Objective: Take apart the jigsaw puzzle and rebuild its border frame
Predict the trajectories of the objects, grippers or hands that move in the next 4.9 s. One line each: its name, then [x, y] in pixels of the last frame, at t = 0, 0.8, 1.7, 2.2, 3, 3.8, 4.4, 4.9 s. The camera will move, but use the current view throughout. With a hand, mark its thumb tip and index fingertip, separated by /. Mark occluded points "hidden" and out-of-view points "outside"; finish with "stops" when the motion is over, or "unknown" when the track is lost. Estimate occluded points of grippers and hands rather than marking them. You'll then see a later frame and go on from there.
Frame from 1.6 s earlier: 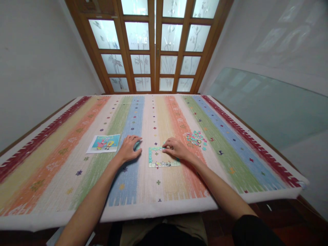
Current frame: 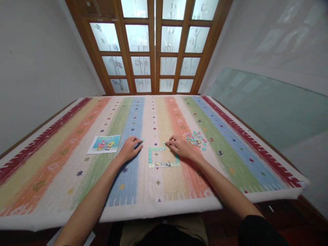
teal puzzle edge piece: [141, 143] [154, 143] [160, 144] [160, 144] [161, 143] [168, 144] [169, 148] [168, 148]
left hand: [142, 146]/[142, 144] [154, 143]/[157, 142] [149, 143]/[153, 141] [149, 142]/[151, 139] [150, 142]/[152, 143] [154, 146]/[156, 145] [159, 153]/[162, 143] [161, 155]/[163, 144]
right hand: [169, 146]/[165, 147] [170, 148]/[169, 147] [168, 151]/[166, 150] [168, 151]/[166, 150] [162, 144]/[158, 145] [169, 144]/[167, 144] [172, 150]/[170, 149] [171, 150]/[168, 150]

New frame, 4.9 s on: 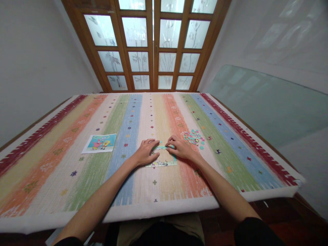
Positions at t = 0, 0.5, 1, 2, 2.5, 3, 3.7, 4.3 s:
left hand: [158, 154]/[160, 143] [160, 156]/[163, 144] [161, 156]/[164, 144] [161, 155]/[165, 142] [144, 146]/[148, 145] [148, 155]/[148, 150] [147, 154]/[149, 149] [149, 164]/[151, 149]
right hand: [168, 149]/[166, 149] [168, 149]/[165, 148] [167, 147]/[166, 148] [168, 144]/[164, 144] [170, 144]/[169, 143] [172, 146]/[172, 147] stops

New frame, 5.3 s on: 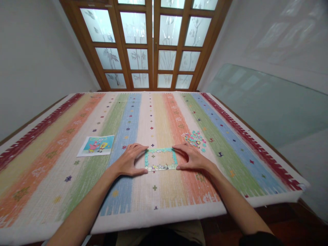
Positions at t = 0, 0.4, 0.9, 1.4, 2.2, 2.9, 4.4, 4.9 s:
right hand: [177, 169]/[172, 148] [177, 166]/[172, 146] [174, 165]/[170, 148] [169, 164]/[166, 152] [169, 163]/[166, 151] [176, 166]/[170, 147] stops

